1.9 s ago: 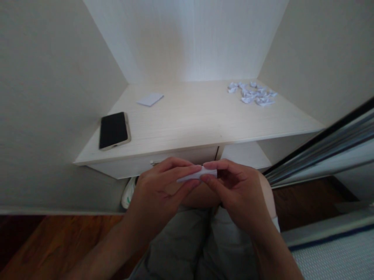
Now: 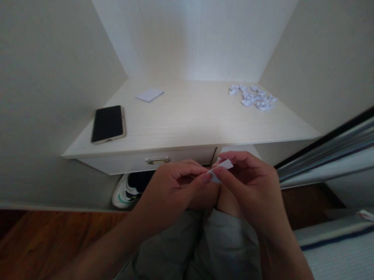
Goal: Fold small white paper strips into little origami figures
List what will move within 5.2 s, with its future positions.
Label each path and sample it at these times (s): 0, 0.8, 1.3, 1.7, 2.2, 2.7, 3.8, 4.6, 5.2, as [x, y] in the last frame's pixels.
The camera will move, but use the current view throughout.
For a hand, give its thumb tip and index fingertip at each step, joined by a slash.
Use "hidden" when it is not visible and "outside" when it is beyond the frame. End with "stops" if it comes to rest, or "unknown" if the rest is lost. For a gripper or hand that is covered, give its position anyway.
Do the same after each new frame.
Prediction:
small folded white paper: [217, 170] [215, 175] [215, 178] [213, 185] [207, 179] [201, 188] [211, 174] [195, 178] [203, 175]
left hand: [213, 176]/[219, 181] [216, 178]/[217, 186] [216, 178]/[214, 188] [212, 187]/[209, 197] [208, 185]/[207, 189] [200, 194]/[200, 192] [189, 207]/[187, 218] [192, 173]/[188, 172] [198, 176]/[195, 179]
right hand: [214, 169]/[218, 158] [211, 171]/[215, 164] [208, 170]/[211, 173] [237, 142]/[238, 145] [204, 176]/[208, 185] [198, 189]/[197, 201] [206, 166]/[208, 178] [193, 181]/[195, 179] [201, 178]/[205, 176]

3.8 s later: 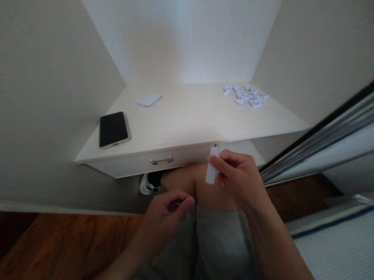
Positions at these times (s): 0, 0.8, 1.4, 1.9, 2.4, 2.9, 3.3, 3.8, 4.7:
small folded white paper: [212, 166] [198, 171] [205, 168] [208, 168] [203, 164] [207, 182] [211, 190] [211, 184] [215, 192]
left hand: [195, 197]/[193, 207] [195, 166]/[191, 167] [201, 169]/[198, 172] [206, 171]/[207, 172] [204, 167]/[203, 170] [206, 170]/[206, 176] [212, 190]/[211, 183] [207, 186]/[212, 176] [207, 181]/[210, 181]
right hand: [207, 159]/[209, 169] [196, 174]/[198, 172] [203, 171]/[207, 168] [212, 166]/[207, 163] [209, 168]/[205, 163] [206, 172]/[202, 171] [208, 189]/[212, 180] [215, 175]/[214, 181] [214, 180]/[218, 180]

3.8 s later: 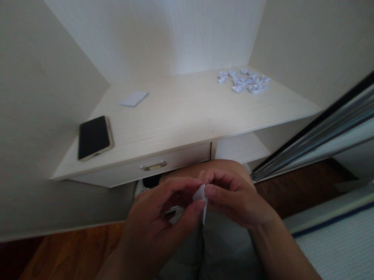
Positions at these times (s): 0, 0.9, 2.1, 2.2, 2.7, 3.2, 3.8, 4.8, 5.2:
small folded white paper: [202, 200] [206, 211] [209, 219] [209, 219] [207, 206] [209, 201] [209, 194] [205, 197] [206, 211]
left hand: [199, 200]/[203, 189] [197, 196]/[200, 197] [203, 206]/[210, 219] [203, 205]/[210, 218] [203, 203]/[208, 209] [205, 200]/[210, 203] [202, 201]/[209, 207] [202, 197]/[208, 207] [208, 203]/[205, 205]
right hand: [204, 191]/[205, 195] [202, 198]/[211, 194] [206, 222]/[215, 204] [206, 220]/[216, 205] [204, 206]/[208, 195] [206, 203]/[206, 191] [208, 199]/[210, 194] [208, 202]/[208, 199] [203, 215]/[208, 201]

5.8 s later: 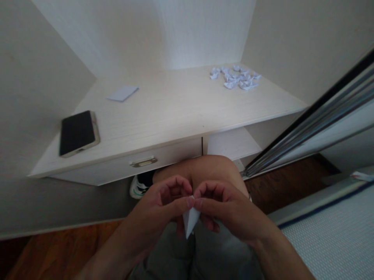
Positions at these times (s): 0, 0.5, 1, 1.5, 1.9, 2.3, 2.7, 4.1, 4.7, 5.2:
small folded white paper: [191, 217] [190, 215] [201, 214] [202, 212] [199, 205] [200, 205] [200, 202] [204, 224] [206, 223] [203, 225]
left hand: [199, 200]/[192, 199] [193, 191]/[190, 189] [201, 217]/[200, 190] [207, 219]/[201, 191] [205, 214]/[198, 188] [206, 210]/[198, 186] [205, 210]/[199, 183] [202, 202]/[200, 200] [198, 208]/[196, 202] [199, 212]/[197, 206]
right hand: [187, 202]/[195, 208] [191, 235]/[196, 206] [207, 248]/[203, 200] [202, 245]/[200, 201] [204, 226]/[199, 201] [207, 224]/[199, 198] [209, 220]/[202, 196] [215, 242]/[217, 221] [219, 225]/[218, 211] [215, 226]/[215, 211]

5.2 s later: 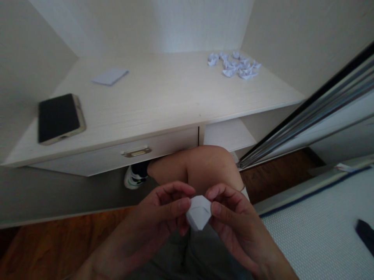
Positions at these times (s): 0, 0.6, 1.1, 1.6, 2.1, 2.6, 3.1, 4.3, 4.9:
small folded white paper: [199, 212] [200, 230] [200, 233] [207, 235] [203, 208] [196, 210] [189, 221] outside hidden
left hand: [194, 200]/[193, 194] [199, 214]/[194, 211] [202, 216]/[193, 210] [204, 228]/[197, 212] [195, 206]/[191, 201] [191, 207]/[190, 201] [189, 207]/[181, 213] outside unknown
right hand: [211, 213]/[210, 199] [204, 216]/[207, 209] [198, 219]/[204, 197] [215, 234]/[201, 225] [193, 216]/[198, 207] [185, 214]/[188, 230] [189, 212]/[195, 237] outside unknown

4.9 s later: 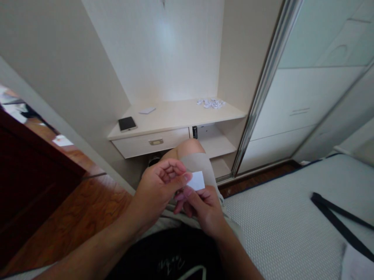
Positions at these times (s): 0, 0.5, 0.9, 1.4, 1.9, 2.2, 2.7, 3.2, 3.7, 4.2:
small folded white paper: [196, 181] [200, 170] [183, 174] [183, 173] [167, 157] [153, 157] [165, 157] [166, 161] [162, 165] [164, 165]
left hand: [192, 175]/[183, 174] [197, 161]/[192, 162] [182, 173]/[182, 171] [181, 168]/[178, 166] [165, 155]/[163, 155] [151, 153]/[149, 156] [163, 156]/[160, 161] [163, 160]/[160, 163] [162, 163]/[160, 166] [161, 161]/[159, 162]
right hand: [184, 188]/[172, 206] [196, 174]/[191, 197] unknown

